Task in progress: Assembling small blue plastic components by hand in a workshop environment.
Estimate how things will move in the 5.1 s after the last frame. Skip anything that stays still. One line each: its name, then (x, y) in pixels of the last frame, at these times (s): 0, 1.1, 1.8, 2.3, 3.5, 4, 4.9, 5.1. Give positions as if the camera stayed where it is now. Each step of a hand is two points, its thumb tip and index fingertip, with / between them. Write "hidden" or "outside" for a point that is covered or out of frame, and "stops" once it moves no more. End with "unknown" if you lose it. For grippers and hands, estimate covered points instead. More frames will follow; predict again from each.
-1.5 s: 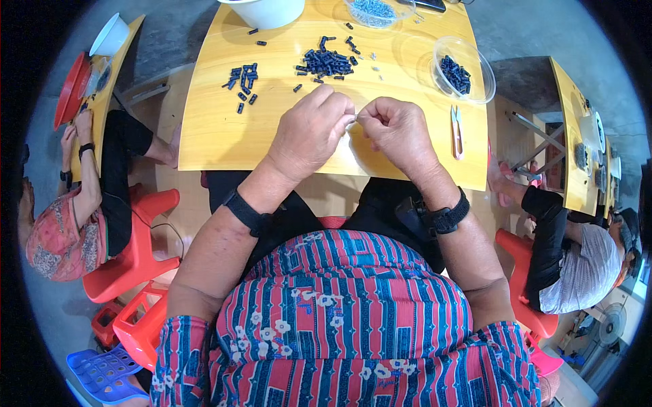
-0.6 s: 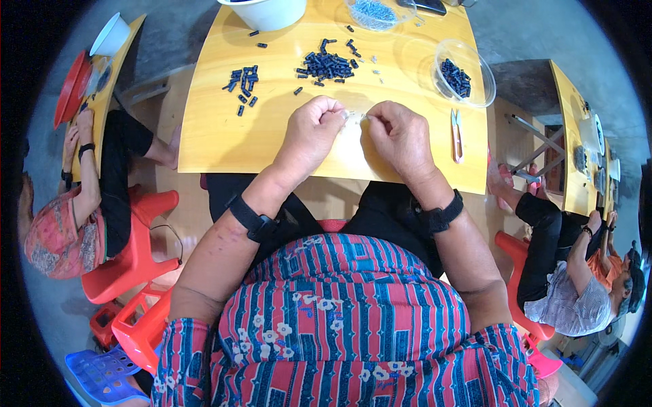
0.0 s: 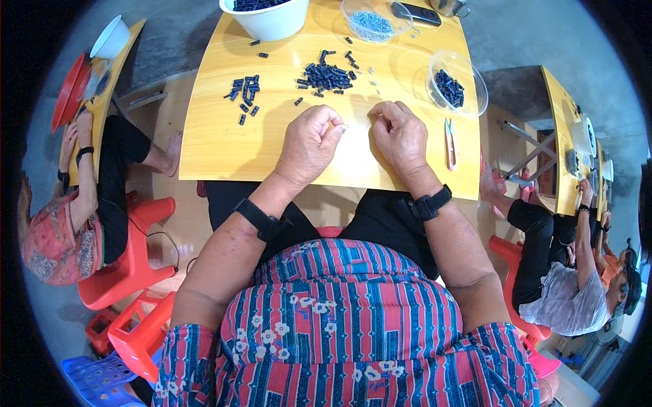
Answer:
tiny metal spring: hidden hidden (346, 134) (349, 136) (355, 127) (355, 125) (323, 128) (322, 128)
left hand: (340, 128)/(336, 127) (341, 130)/(336, 128) (340, 131)/(336, 128) (324, 134)/(329, 121) (312, 140)/(327, 121) (320, 140)/(332, 130) (319, 128)/(328, 138) (318, 127)/(324, 136)
right hand: (381, 118)/(377, 118) (372, 129)/(371, 120) (351, 133)/(349, 133) (352, 135)/(355, 136) (360, 131)/(359, 133) (359, 133)/(359, 134) (329, 132)/(323, 124) (329, 132)/(322, 121)

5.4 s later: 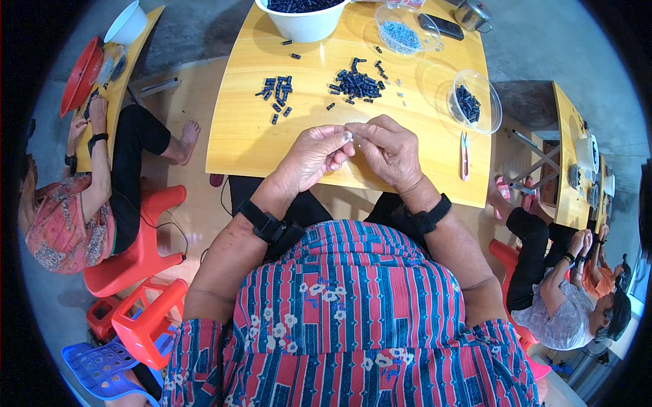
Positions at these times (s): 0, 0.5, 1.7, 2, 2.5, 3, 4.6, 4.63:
tiny metal spring: (349, 134) (350, 135) (366, 126) (356, 128) (352, 128) (351, 125) hidden hidden
right hand: (361, 138)/(353, 128) (363, 140)/(354, 130) (370, 129)/(371, 126) (362, 130)/(357, 128) (355, 124)/(349, 122) (355, 125)/(350, 120) (350, 136)/(350, 131) (349, 136)/(349, 132)

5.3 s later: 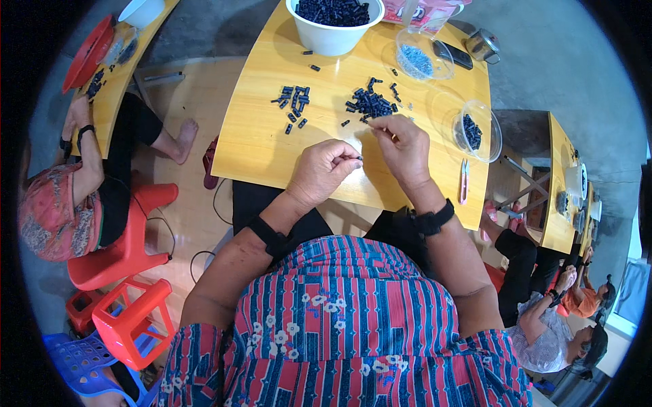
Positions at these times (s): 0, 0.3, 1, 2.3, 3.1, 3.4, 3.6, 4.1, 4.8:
dark blue plastic clip half: hidden (365, 121) hidden hidden (357, 146) stops
right hand: (378, 132)/(375, 126) (371, 121)/(367, 118) (368, 134)/(367, 123) (368, 138)/(362, 130) (360, 146)/(352, 142) (360, 146)/(354, 143) (360, 146)/(354, 144) (360, 148)/(356, 146) (363, 151)/(355, 141)

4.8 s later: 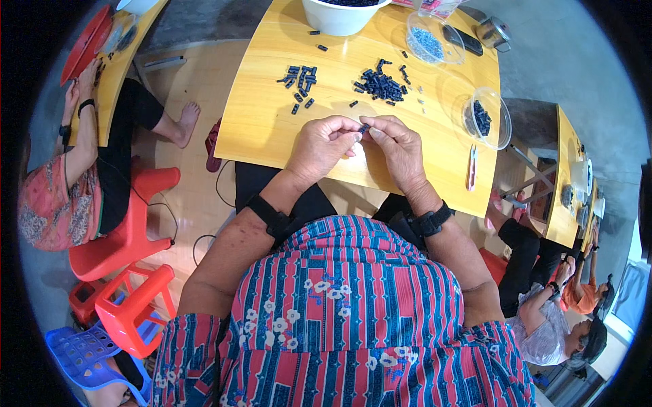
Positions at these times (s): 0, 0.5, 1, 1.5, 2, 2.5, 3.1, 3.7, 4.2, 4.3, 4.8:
dark blue plastic clip half: (309, 103) (309, 103) (309, 103) (309, 103) (309, 103) (309, 103) (309, 103) (309, 103) (334, 111) (339, 113) (367, 124)
left hand: (357, 135)/(359, 130) (356, 136)/(360, 131) (357, 136)/(358, 134) (358, 127)/(358, 134) (366, 149)/(365, 129) (371, 148)/(367, 130) (364, 143)/(367, 119) (370, 165)/(366, 160) (367, 161)/(365, 159) (368, 160)/(366, 158) (357, 142)/(358, 129)
right hand: (372, 132)/(363, 122) (371, 130)/(365, 122) (362, 141)/(364, 126) (358, 139)/(362, 122) (356, 142)/(358, 124) (360, 145)/(361, 125) (493, 123)/(498, 109) (328, 104)/(321, 97) (319, 111)/(317, 107) (324, 109)/(320, 106) (369, 130)/(375, 112)

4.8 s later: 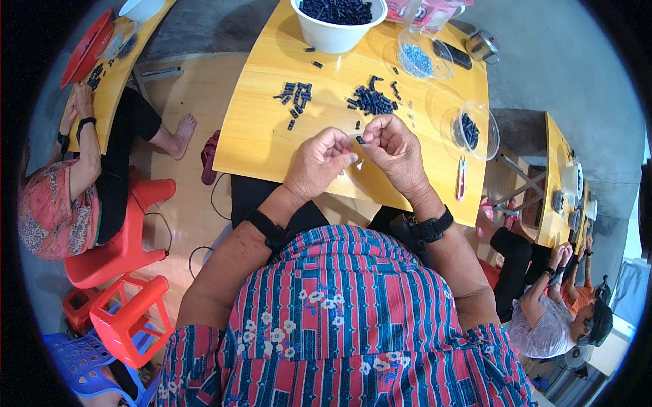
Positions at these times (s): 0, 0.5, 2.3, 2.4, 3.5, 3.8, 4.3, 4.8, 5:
dark blue plastic clip half: (360, 139) (355, 151) (352, 160) (353, 160) (356, 156) stops
tiny metal spring: hidden hidden (402, 152) (403, 153) hidden hidden (384, 153) (367, 154) hidden
left hand: (351, 157)/(352, 144) (350, 153)/(352, 148) (350, 168)/(349, 163) stops
right hand: (362, 146)/(368, 128) (360, 154)/(363, 139) (411, 153)/(410, 149) (410, 155)/(409, 150) (404, 156)/(401, 153) (406, 156)/(402, 152) (391, 155)/(389, 149) (370, 158)/(370, 151) (370, 162)/(370, 154)

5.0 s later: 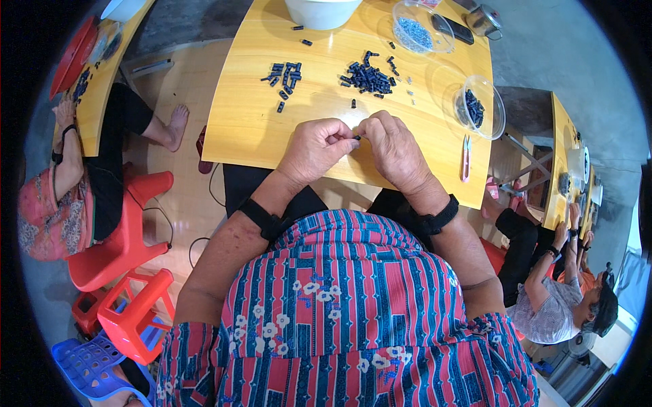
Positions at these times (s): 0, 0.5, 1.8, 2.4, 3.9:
dark blue plastic clip half: (354, 104) (354, 104) (354, 104) (354, 103) (358, 127)
right hand: (366, 141)/(366, 133) (363, 145)/(360, 135) (360, 137)/(358, 135) (357, 109)/(360, 105) (363, 127)/(362, 119)

